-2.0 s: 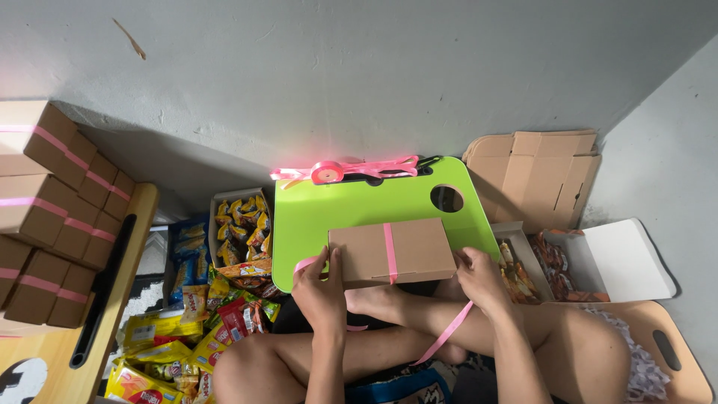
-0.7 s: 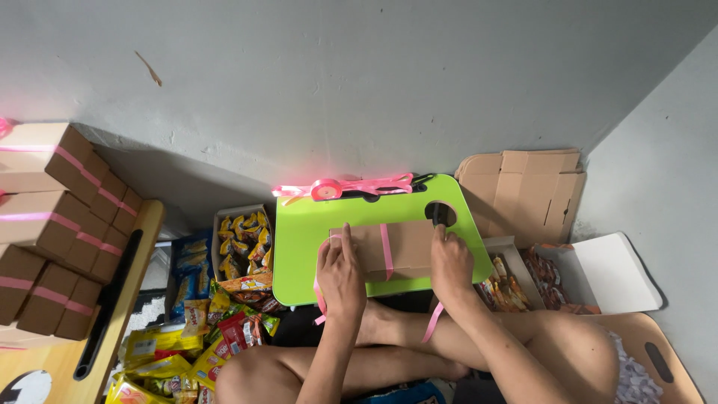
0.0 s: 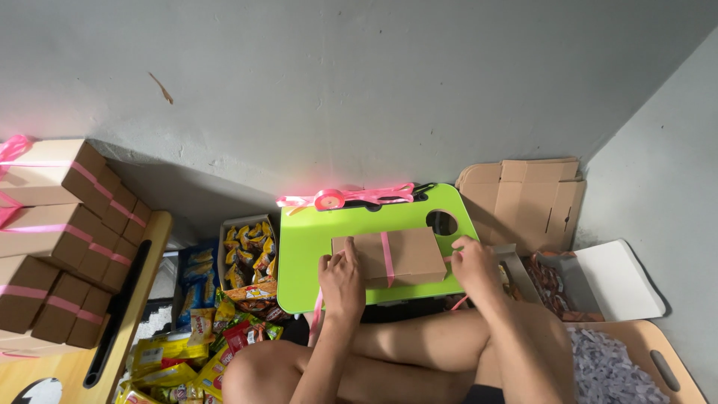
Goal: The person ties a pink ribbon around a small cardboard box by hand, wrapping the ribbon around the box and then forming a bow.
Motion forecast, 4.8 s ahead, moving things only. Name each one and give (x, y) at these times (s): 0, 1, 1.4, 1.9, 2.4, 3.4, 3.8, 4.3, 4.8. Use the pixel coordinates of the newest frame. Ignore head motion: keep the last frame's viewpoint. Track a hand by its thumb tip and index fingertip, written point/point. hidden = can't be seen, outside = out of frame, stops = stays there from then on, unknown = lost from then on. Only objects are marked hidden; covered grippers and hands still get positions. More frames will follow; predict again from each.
length of pink ribbon: (388, 258) (390, 244) (390, 237) (383, 240) (384, 241) (395, 241) stops
left hand: (351, 258)/(349, 239) (374, 248)/(361, 221) (385, 254)/(392, 217) (348, 244)/(337, 215) (365, 238)/(371, 219) (361, 242)/(366, 227) (373, 240)/(371, 249) (399, 247)/(378, 256) (400, 249)/(375, 259)
right hand: (458, 254)/(454, 250) (378, 247)/(373, 249) (378, 251)/(380, 245) (379, 249)/(380, 244) (380, 251)/(380, 245) (405, 233)/(401, 233) (408, 231)/(402, 231) (417, 228)/(407, 225) (407, 256)/(397, 238)

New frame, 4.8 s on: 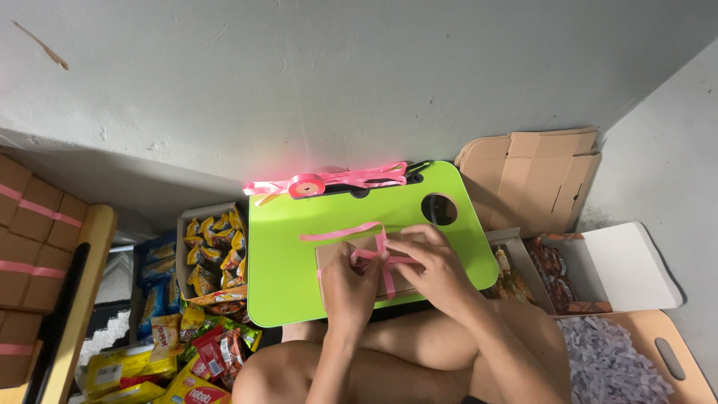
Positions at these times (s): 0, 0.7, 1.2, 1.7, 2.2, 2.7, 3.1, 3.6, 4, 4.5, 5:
small brown cardboard box: (384, 266) (377, 264) (377, 264) (379, 266) (384, 264) (387, 259) (385, 270) (386, 269) (390, 269) (388, 282) (389, 281)
length of pink ribbon: (383, 252) (377, 254) (372, 252) (375, 257) (383, 257) (384, 256) (383, 264) (385, 263) (387, 260) (389, 270) (390, 265)
left hand: (389, 258)/(360, 271) (386, 255)/(362, 267) (383, 251)/(360, 263) (372, 248)/(354, 263) (380, 236)/(363, 216) (388, 231)/(381, 208) (380, 235)/(375, 209) (379, 230)/(366, 208) (390, 233)/(368, 209) (390, 250)/(384, 212) (400, 279)/(372, 276)
right hand: (398, 264)/(386, 244) (391, 270)/(381, 266) (376, 269)/(381, 271) (386, 269)/(389, 275) (390, 319)/(381, 302) (384, 350)/(373, 338) (400, 344)/(395, 332) (381, 365)/(375, 362) (379, 363)/(379, 353) (394, 245)/(397, 245) (400, 238)/(402, 243)

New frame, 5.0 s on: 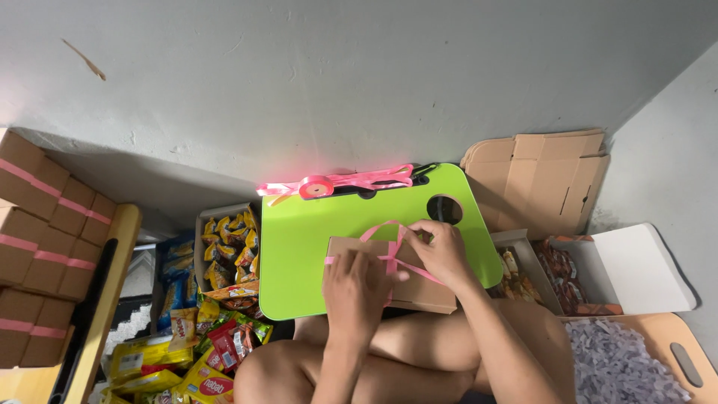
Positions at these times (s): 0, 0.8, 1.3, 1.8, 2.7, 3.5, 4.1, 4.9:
small brown cardboard box: (392, 273) (383, 281) (379, 280) (375, 280) stops
length of pink ribbon: (393, 258) (382, 272) (376, 271) (374, 273) (369, 273) stops
left hand: (400, 270)/(374, 267) (347, 282)/(345, 274) (364, 274)/(349, 300) (376, 274)/(342, 289) (371, 272)/(342, 286) (366, 274)/(341, 286) (357, 274)/(344, 281) (350, 290)/(345, 296)
right hand: (403, 233)/(405, 238) (406, 268)/(403, 260) (400, 261)/(408, 262) (399, 261)/(405, 270) (383, 279)/(379, 262) (378, 263)/(376, 269) (372, 263)/(368, 269) (371, 268)/(368, 269)

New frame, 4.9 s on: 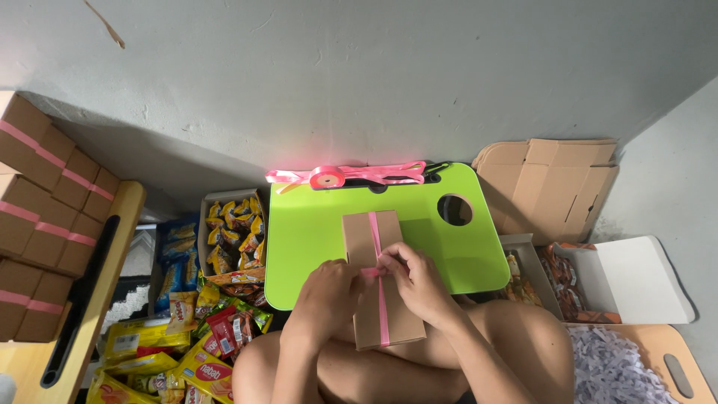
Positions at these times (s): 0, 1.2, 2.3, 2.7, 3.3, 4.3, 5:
left hand: (361, 283)/(354, 289) (375, 270)/(374, 262) (383, 267)/(372, 259) (381, 264)/(373, 265) (375, 261)/(378, 259) (378, 262)/(381, 259) (376, 263)/(380, 265)
right hand: (384, 262)/(380, 263) (387, 268)/(375, 257) (389, 264)/(405, 255) (386, 267)/(397, 261) (390, 264)/(382, 254) (391, 275)/(391, 265) (388, 265)/(400, 266)

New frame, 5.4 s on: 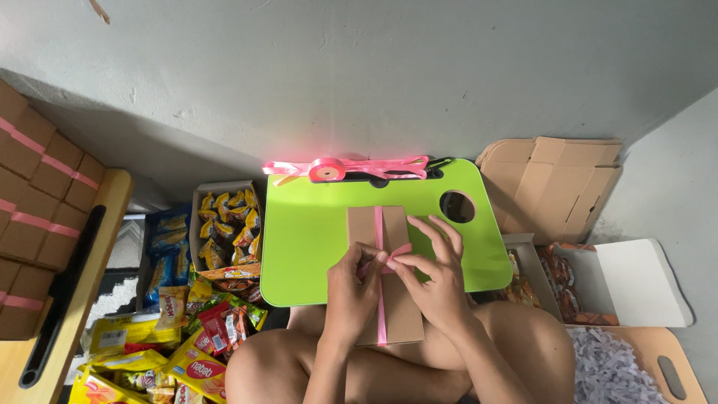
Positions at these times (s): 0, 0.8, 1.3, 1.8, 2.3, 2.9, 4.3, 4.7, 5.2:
left hand: (384, 258)/(382, 264) (363, 257)/(364, 264) (362, 265)/(359, 276) (357, 268)/(353, 280) (353, 268)/(351, 277) (350, 267)/(358, 267) (359, 264)/(362, 271) (359, 262)/(365, 271) (349, 261)/(355, 268)
right hand: (390, 266)/(395, 266) (401, 265)/(407, 270) (414, 265)/(421, 276) (419, 263)/(424, 272) (419, 262)/(423, 272) (440, 253)/(433, 262) (431, 260)/(423, 265) (430, 260)/(425, 260) (424, 257)/(418, 263)

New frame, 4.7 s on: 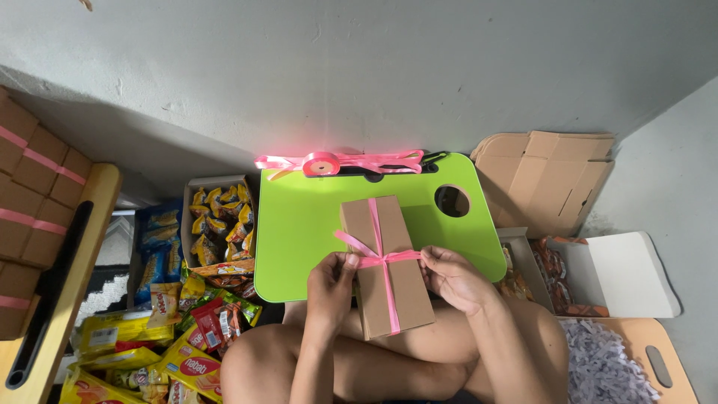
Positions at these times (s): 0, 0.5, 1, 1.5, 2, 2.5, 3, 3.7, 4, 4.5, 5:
small brown cardboard box: (386, 265) (379, 264) (378, 263) (378, 262) (379, 263) (379, 262) (383, 263) (380, 259) (380, 259) (386, 261) (375, 293)
length of pink ribbon: (384, 259) (377, 258) (374, 258) (374, 257) (375, 256) (376, 256) (381, 255) (380, 252) (381, 251) (389, 255) (378, 286)
left hand: (354, 259)/(359, 268) (344, 258)/(350, 265) (350, 253)/(349, 264) (345, 251)/(350, 264) (351, 252)/(337, 250) (363, 318)/(351, 306) (363, 313)/(370, 306) (361, 311)/(370, 312) (361, 314)/(367, 315) (381, 328)/(380, 318) (305, 281)/(283, 255)
right hand: (426, 257)/(420, 257) (420, 254)/(414, 259) (413, 256)/(410, 262) (413, 254)/(411, 257) (415, 249)/(410, 261) (378, 339)/(422, 280) (381, 333)/(421, 287) (389, 329)/(408, 291) (378, 342)/(424, 283) (419, 315)/(417, 292) (444, 310)/(428, 297)

